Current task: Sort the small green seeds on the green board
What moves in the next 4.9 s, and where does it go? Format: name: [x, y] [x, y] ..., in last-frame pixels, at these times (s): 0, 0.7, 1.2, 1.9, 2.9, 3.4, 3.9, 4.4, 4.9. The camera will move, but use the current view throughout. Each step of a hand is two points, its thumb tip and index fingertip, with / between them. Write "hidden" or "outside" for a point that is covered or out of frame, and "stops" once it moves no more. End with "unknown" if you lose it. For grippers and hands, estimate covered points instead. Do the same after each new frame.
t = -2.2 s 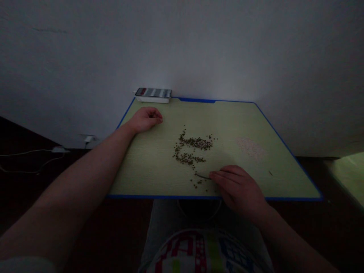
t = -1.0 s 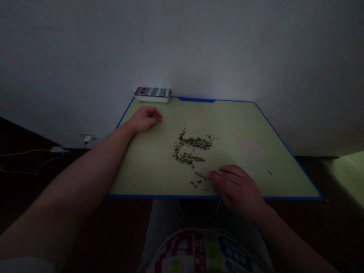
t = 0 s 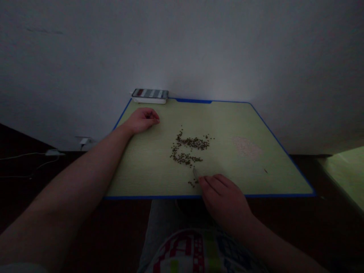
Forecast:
clear plastic scraper: [196, 174] [203, 166] [233, 152] [224, 151] [206, 166] [208, 164] [202, 169] [202, 171] [199, 175]
right hand: [206, 189]/[198, 179] [211, 181]/[201, 172] [236, 160]/[230, 154] [228, 160]/[222, 152] [219, 176]/[207, 170] [220, 173]/[208, 167] [216, 175]/[203, 171] [217, 176]/[202, 172] [216, 182]/[199, 176]

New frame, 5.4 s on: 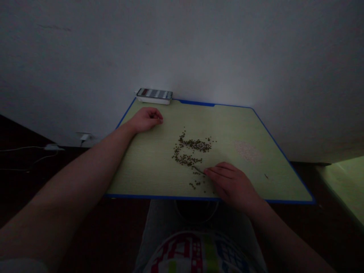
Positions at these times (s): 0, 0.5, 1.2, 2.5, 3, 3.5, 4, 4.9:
clear plastic scraper: [201, 171] [199, 174] [199, 177] [203, 189] [188, 187] [214, 173] [208, 166] [206, 163]
right hand: [214, 178]/[201, 173] [214, 182]/[201, 176] [216, 184]/[202, 179] [213, 187]/[205, 189] [196, 182]/[188, 184] [224, 175]/[216, 174] [222, 173]/[211, 168] [221, 168]/[210, 165]

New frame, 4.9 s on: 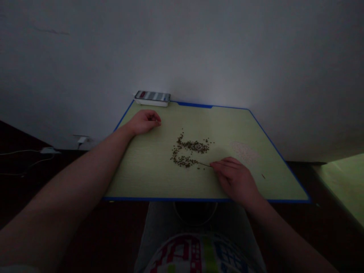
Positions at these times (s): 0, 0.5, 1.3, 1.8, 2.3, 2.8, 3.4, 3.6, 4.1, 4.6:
clear plastic scraper: [204, 165] [211, 171] [200, 169] [201, 168] [196, 168] [202, 174] [204, 183] [201, 183] [201, 182] [201, 186]
right hand: [219, 169]/[209, 166] [225, 176]/[213, 173] [214, 172]/[202, 171] [215, 171]/[203, 169] [211, 170]/[197, 169] [218, 176]/[206, 175] [219, 184]/[209, 183] [217, 183]/[205, 183] [216, 183]/[205, 182] [217, 188]/[204, 187]

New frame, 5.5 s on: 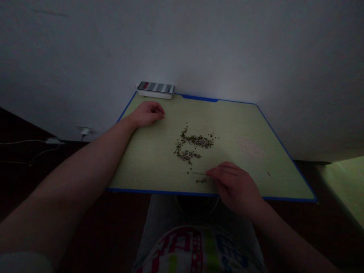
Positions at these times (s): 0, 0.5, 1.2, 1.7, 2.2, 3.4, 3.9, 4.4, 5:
clear plastic scraper: [201, 174] [200, 170] [197, 173] [190, 176] [204, 194] [180, 178] [186, 167] [211, 167] [213, 163]
right hand: [217, 176]/[205, 176] [215, 175]/[202, 172] [210, 176]/[199, 174] [208, 178]/[194, 178] [222, 199]/[208, 198] [189, 194]/[179, 184] [191, 183]/[183, 172] [226, 185]/[211, 175] [224, 175]/[210, 167]

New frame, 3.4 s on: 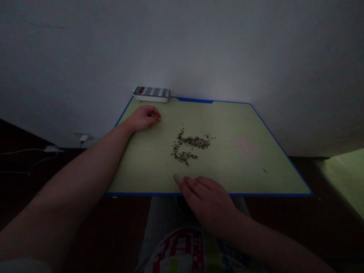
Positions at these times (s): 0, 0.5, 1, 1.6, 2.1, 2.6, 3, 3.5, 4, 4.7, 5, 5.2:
clear plastic scraper: [177, 179] [184, 168] [208, 167] [209, 163] [210, 169] [205, 167] [202, 170] [208, 168] [207, 170] [207, 180] [209, 176] [204, 175]
right hand: [187, 194]/[177, 185] [189, 184]/[181, 173] [224, 184]/[209, 175] [221, 174]/[207, 167] [223, 178]/[211, 173] [219, 178]/[205, 172] [216, 178]/[205, 172] [220, 177]/[211, 171] [221, 179]/[208, 173] [224, 188]/[208, 181] [223, 185]/[208, 177] [221, 184]/[205, 178]

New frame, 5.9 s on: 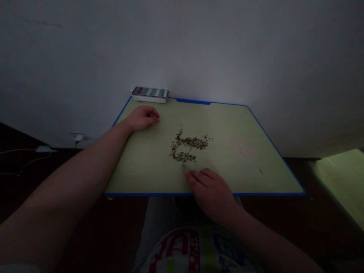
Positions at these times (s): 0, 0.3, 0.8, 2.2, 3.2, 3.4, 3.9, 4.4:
clear plastic scraper: [185, 169] [202, 166] [191, 184] [204, 160] [200, 157] [205, 153] [231, 145] [209, 156]
right hand: [195, 183]/[183, 175] [215, 177]/[204, 171] [207, 188]/[192, 188] [217, 171]/[204, 163] [211, 167]/[199, 160] [212, 164]/[202, 156] [236, 153]/[231, 148] [217, 167]/[208, 160]

